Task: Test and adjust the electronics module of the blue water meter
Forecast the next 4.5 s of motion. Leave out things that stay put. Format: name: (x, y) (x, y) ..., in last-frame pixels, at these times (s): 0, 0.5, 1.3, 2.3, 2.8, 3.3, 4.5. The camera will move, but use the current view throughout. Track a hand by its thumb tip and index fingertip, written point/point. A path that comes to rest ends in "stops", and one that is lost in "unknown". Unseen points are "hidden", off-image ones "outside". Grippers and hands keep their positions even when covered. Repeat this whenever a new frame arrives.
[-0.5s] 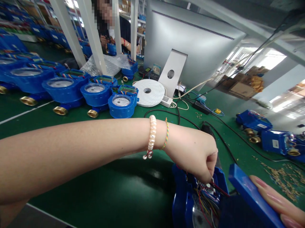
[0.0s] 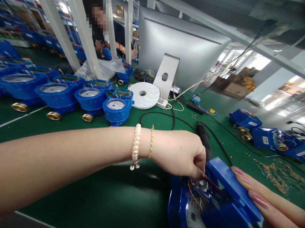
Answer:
blue electronics module with green circuit board, LCD and wires: hidden (217, 185) (221, 188) (222, 175) (219, 176) (223, 182) (220, 176)
left hand: (202, 178)/(191, 179) (202, 180)/(197, 182) (203, 188)/(195, 184) (215, 170)/(196, 177) (218, 172)/(202, 181) (211, 183)/(207, 174) (207, 193)/(193, 182)

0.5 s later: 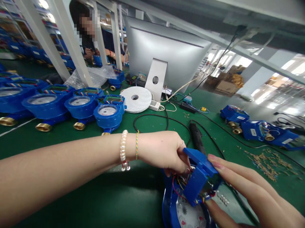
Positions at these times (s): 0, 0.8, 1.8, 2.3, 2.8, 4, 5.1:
blue electronics module with green circuit board, LCD and wires: (203, 177) (206, 179) (207, 168) (205, 169) (209, 174) (206, 169) (204, 175)
left hand: (188, 174)/(184, 176) (190, 182)/(182, 179) (199, 164)/(183, 173) (202, 166)/(189, 175) (197, 176)/(194, 169) (196, 187)/(184, 178) (188, 171)/(185, 166)
right hand: (217, 189)/(214, 164) (222, 196)/(210, 171) (191, 182)/(200, 143) (186, 180)/(198, 147) (195, 184)/(199, 155) (196, 173)/(195, 151) (197, 181)/(196, 156)

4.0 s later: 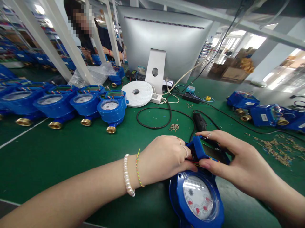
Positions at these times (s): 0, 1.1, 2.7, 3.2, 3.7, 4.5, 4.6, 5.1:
blue electronics module with green circuit board, LCD and wires: (209, 152) (207, 157) hidden hidden hidden (202, 155) stops
left hand: (199, 169)/(188, 163) (191, 156)/(188, 151) (194, 163)/(193, 168) (192, 165)/(190, 170) (183, 156)/(181, 163) (184, 155)/(183, 156) (185, 157)/(184, 156) (187, 157)/(184, 161)
right hand: (199, 156)/(198, 136) (200, 163)/(198, 141) unknown

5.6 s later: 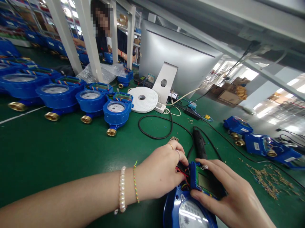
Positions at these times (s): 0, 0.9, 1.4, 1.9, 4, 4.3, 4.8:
left hand: (181, 175)/(188, 170) (187, 175)/(187, 169) (192, 183)/(190, 183) (189, 179)/(187, 178) (184, 183)/(182, 185) (182, 177)/(181, 178) (179, 174)/(182, 173)

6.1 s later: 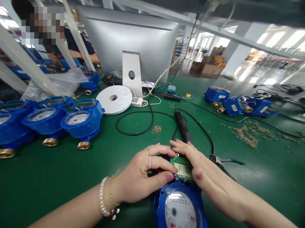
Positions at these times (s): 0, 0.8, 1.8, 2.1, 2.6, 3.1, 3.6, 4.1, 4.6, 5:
left hand: (171, 176)/(178, 175) (172, 179)/(175, 175) (165, 171)/(166, 172) (161, 175)/(163, 170) (159, 167)/(158, 166) (160, 165)/(157, 170) (177, 186)/(169, 155) (171, 177)/(167, 162) (171, 168)/(169, 160) (166, 163)/(164, 156)
right hand: (188, 175)/(172, 149) (210, 158)/(193, 146) (171, 175)/(168, 149) (171, 176)/(167, 152) (172, 176)/(172, 154) (176, 176)/(174, 152) (182, 170)/(177, 155) (178, 170)/(176, 153) (176, 173)/(176, 153) (176, 174)/(174, 153)

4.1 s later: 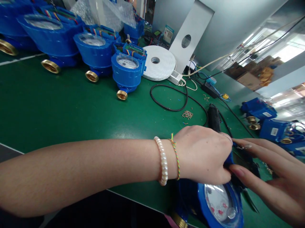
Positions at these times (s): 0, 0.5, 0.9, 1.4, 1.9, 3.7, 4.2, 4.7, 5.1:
blue electronics module with green circuit board, LCD and wires: (243, 161) (242, 161) (242, 161) (246, 163) (242, 159) hidden hidden (238, 154) (240, 162)
left hand: (227, 167)/(220, 151) (223, 158)/(221, 149) (217, 151)/(217, 143) (218, 150)/(214, 153) (214, 147)/(216, 146) (219, 172)/(214, 175) unknown
right hand: (232, 164)/(233, 147) (233, 166)/(234, 147) (231, 167)/(234, 146) (235, 169)/(238, 148) (232, 167)/(234, 146) unknown

